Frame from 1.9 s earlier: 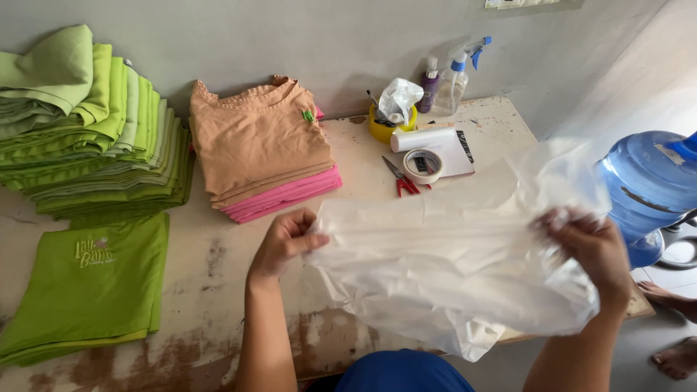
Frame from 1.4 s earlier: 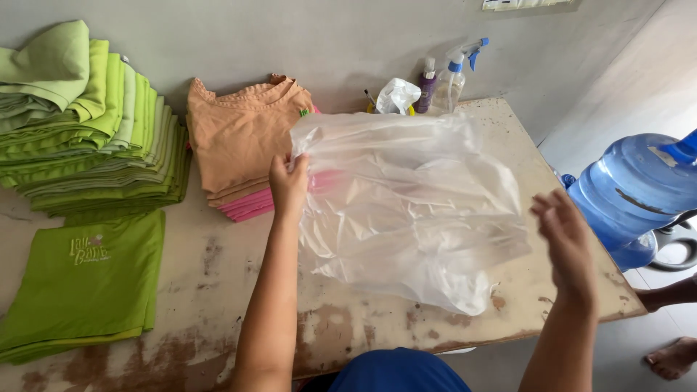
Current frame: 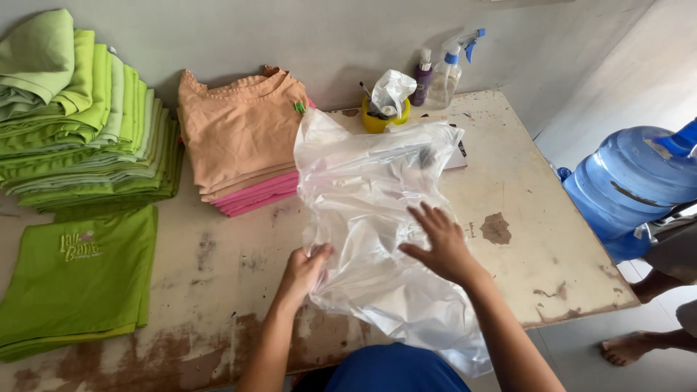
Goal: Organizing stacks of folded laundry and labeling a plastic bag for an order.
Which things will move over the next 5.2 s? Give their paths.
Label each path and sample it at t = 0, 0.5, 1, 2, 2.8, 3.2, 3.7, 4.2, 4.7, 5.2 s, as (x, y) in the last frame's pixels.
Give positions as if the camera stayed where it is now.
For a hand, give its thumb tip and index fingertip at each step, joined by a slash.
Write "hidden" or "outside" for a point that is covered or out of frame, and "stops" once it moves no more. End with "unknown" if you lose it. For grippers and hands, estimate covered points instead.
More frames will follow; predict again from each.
clear plastic bag: (387, 240) (368, 229) (368, 242) (368, 224) (364, 239) (361, 239) (362, 235) (361, 235) (360, 232) (370, 232)
white roll of plastic bags: (412, 134) (412, 134) (412, 134) (412, 134) (402, 137) (406, 141) (410, 135) (419, 144) stops
white masking tape roll: (419, 159) (419, 159) (419, 159) (419, 159) (422, 152) (448, 147) stops
left hand: (325, 245)/(334, 255) (362, 228)/(357, 211) (388, 281)/(370, 239) (402, 272)/(384, 229) (400, 272)/(383, 228) (398, 270)/(381, 227) (398, 271)/(381, 227) (398, 271)/(381, 228) (397, 268)/(380, 225) (383, 195)/(402, 196)
right hand: (398, 250)/(408, 207) (380, 240)/(397, 204) (419, 199)/(431, 181) (369, 157)/(371, 148) (391, 178)/(411, 147) (388, 174)/(399, 167) (379, 165)/(379, 137) (387, 156)/(384, 145) (385, 159)/(383, 158) (395, 215)/(400, 208)

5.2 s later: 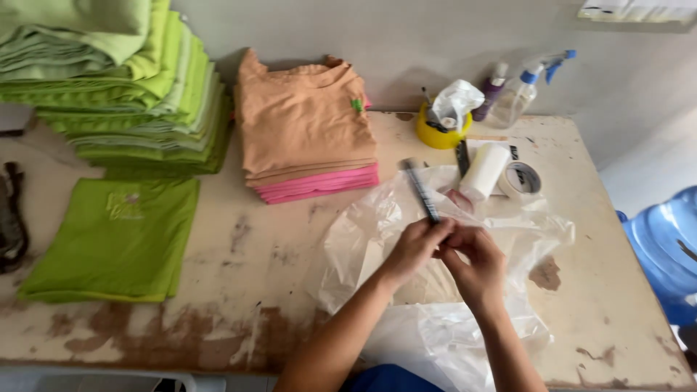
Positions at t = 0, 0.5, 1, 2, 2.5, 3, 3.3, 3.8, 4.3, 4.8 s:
clear plastic bag: (436, 272) (436, 272) (436, 265) (428, 257) stops
black permanent marker: (425, 200) (558, 245) (474, 264) (454, 275) (464, 277) (479, 279) (480, 279) (477, 286) (485, 283) (481, 283)
left hand: (441, 219)/(458, 222) (500, 294)/(473, 301) (421, 296)/(401, 237) (408, 299)/(395, 233) stops
right hand: (450, 242)/(456, 236) (596, 215)/(595, 246) (465, 249)/(461, 247) (439, 267)/(437, 267) (450, 270)/(448, 271) (464, 269)/(462, 268) (464, 269)/(462, 268) (462, 272)/(461, 269) (469, 271)/(467, 268) (460, 270)/(469, 263)

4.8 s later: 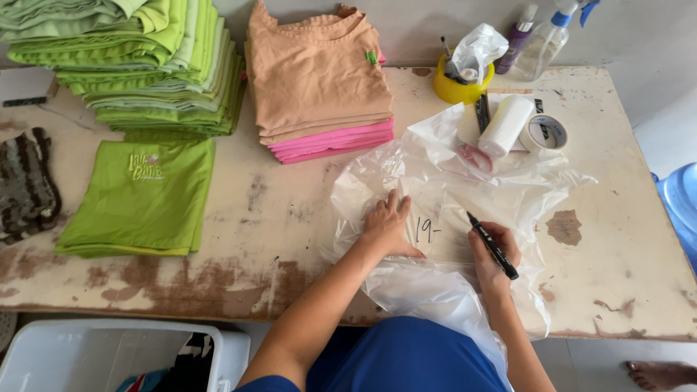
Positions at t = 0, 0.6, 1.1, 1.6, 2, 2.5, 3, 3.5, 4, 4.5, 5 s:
black permanent marker: (492, 246) (491, 239) (482, 245) (482, 252) (485, 252) (480, 247) (481, 245) (482, 246) (479, 245) (475, 244) (495, 243)
right hand: (471, 233)/(481, 226) (465, 228)/(473, 223) (461, 236)/(465, 230) (463, 239)/(468, 234) (465, 238)/(471, 234) (462, 234)/(467, 230) (460, 235)/(466, 230) (461, 235)/(465, 230) (458, 234)/(463, 229) (456, 235)/(461, 230) (474, 228)/(478, 226)

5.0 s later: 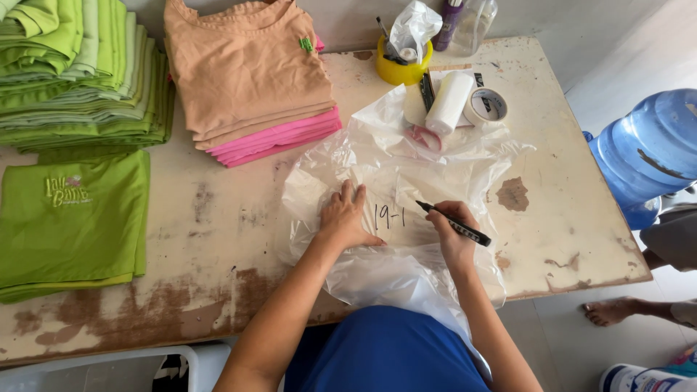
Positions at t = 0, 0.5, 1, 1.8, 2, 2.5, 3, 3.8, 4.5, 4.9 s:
black permanent marker: (454, 223) (438, 229) (437, 231) (439, 231) (442, 233) (440, 226) (457, 225) (461, 232) (459, 231) (466, 236)
right hand: (434, 211)/(437, 208) (421, 223)/(424, 215) (418, 223)/(423, 215) (419, 224)/(424, 216) (422, 225)/(425, 219) (423, 218)/(426, 214) (437, 218)/(439, 212) (439, 225)/(441, 222) (442, 221)/(445, 216) (449, 224)/(450, 223)

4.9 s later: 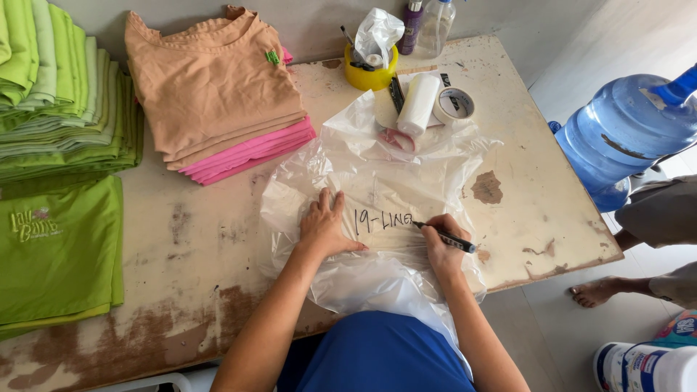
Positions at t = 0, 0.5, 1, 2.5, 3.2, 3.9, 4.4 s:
clear plastic bag: (372, 209) (373, 210) (371, 208) (388, 213) (417, 216) (424, 217) (424, 217)
black permanent marker: (445, 236) (456, 234) (482, 222) (405, 245) (443, 247) stops
left hand: (363, 254)/(338, 191) (363, 254)/(337, 192) (365, 244)/(334, 180) (329, 188)/(305, 160) (339, 184)/(300, 149) (326, 162)/(299, 140) (319, 156)/(289, 131)
right hand: (428, 226)/(429, 225) (437, 225)/(436, 225) (467, 211)/(467, 207) (388, 246)/(375, 240) (426, 244)/(413, 236) stops

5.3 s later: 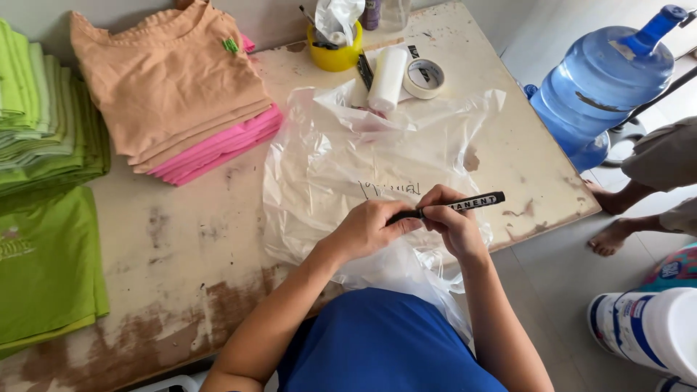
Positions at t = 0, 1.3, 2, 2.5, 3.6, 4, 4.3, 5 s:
clear plastic bag: (376, 194) (375, 178) stops
black permanent marker: (452, 207) (417, 212) (429, 213) (429, 212) (438, 214) (436, 214) (439, 214) (443, 215)
left hand: (421, 229)/(417, 214) (377, 230)/(334, 180) stops
right hand: (435, 208)/(430, 208) (398, 211)/(393, 213) (410, 208)/(409, 204) (412, 207)/(410, 203) (418, 208)/(415, 204) (419, 207)/(417, 203) (421, 207)/(418, 203) (428, 208)/(425, 205)

